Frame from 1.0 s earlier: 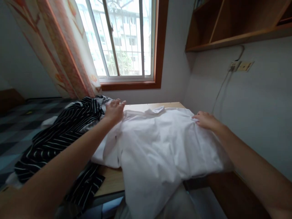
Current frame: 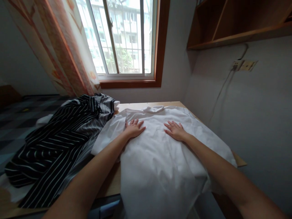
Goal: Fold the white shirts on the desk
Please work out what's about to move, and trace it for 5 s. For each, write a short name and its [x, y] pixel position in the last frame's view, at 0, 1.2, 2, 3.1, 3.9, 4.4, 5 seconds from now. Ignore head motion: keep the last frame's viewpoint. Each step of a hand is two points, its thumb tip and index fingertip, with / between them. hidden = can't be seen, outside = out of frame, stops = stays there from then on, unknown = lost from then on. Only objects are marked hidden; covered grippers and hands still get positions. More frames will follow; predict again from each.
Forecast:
white long-sleeved shirt: [162, 149] [158, 144] [156, 147] [161, 147] [158, 149] [159, 149] [159, 147]
left hand: [146, 127]/[143, 121] [145, 127]/[143, 121] [145, 127]/[143, 122] [145, 128]/[143, 121] [142, 126]/[139, 120] [142, 126]/[139, 121] [145, 120]/[143, 118]
right hand: [165, 130]/[164, 124] [153, 110]/[152, 103] [147, 116]/[149, 112] [175, 113]/[173, 111] [162, 125]/[162, 120] [160, 122]/[161, 118] [156, 124]/[155, 120]

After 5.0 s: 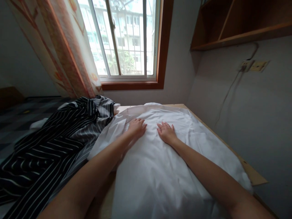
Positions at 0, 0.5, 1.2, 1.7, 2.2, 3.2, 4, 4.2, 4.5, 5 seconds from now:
white long-sleeved shirt: [162, 155] [162, 154] [161, 154] [162, 155] [163, 155] [164, 159] [163, 162] [165, 163] stops
left hand: [146, 125]/[145, 122] [150, 120]/[148, 116] [139, 116]/[136, 112] [140, 117]/[136, 113] [149, 124]/[149, 118] [138, 130]/[136, 124] [132, 125]/[134, 120] [120, 128]/[117, 125] [104, 149]/[91, 155] [96, 163]/[94, 162]
right hand: [158, 129]/[158, 125] [158, 130]/[157, 125] [158, 130]/[157, 125] [176, 123]/[178, 119] [177, 123]/[179, 119] [178, 123]/[179, 120] [145, 145]/[146, 136] [148, 143]/[148, 136] stops

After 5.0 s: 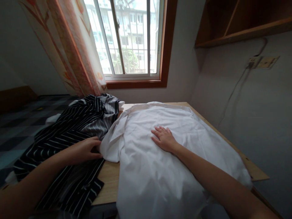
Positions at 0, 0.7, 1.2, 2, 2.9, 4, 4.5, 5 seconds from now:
left hand: [104, 154]/[102, 153] [97, 98]/[101, 103] [144, 113]/[151, 115] [158, 146]/[164, 139] [126, 128]/[126, 121] [128, 127]/[130, 125] stops

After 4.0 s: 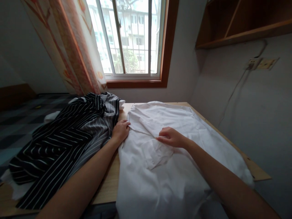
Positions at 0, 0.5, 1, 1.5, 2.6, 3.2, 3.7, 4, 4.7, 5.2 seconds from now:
white long-sleeved shirt: [171, 155] [168, 154] [168, 154] [168, 154] [167, 149] [168, 149] [168, 150] [168, 153] [164, 150] [165, 149]
left hand: [128, 126]/[131, 124] [128, 126]/[131, 124] [127, 126]/[131, 123] [125, 123]/[129, 122] [137, 116]/[137, 117] [140, 111]/[136, 107] [138, 114]/[137, 108] [139, 126]/[137, 124] [139, 122]/[137, 118] [139, 122]/[138, 119]
right hand: [156, 138]/[165, 143] [204, 104]/[199, 115] [173, 128]/[178, 132] [176, 121]/[179, 127] [175, 127]/[179, 132] [175, 128]/[179, 132] [176, 127]/[179, 133] [176, 127]/[180, 133] [170, 120]/[172, 123] [172, 123]/[170, 123]

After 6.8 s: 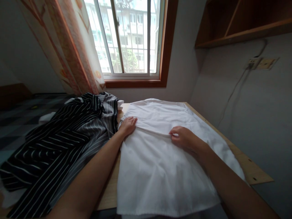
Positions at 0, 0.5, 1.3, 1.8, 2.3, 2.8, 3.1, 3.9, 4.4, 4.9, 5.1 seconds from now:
left hand: [136, 119]/[136, 119] [140, 124]/[137, 118] [141, 124]/[137, 118] unknown
right hand: [174, 136]/[170, 138] [169, 140]/[174, 142] [142, 123]/[143, 119] unknown

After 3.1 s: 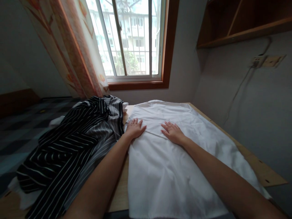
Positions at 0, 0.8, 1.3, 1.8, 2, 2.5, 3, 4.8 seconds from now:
left hand: [146, 126]/[141, 120] [150, 118]/[148, 114] [145, 113]/[141, 110] [141, 111]/[135, 109] [141, 110]/[139, 106] [155, 129]/[153, 123] stops

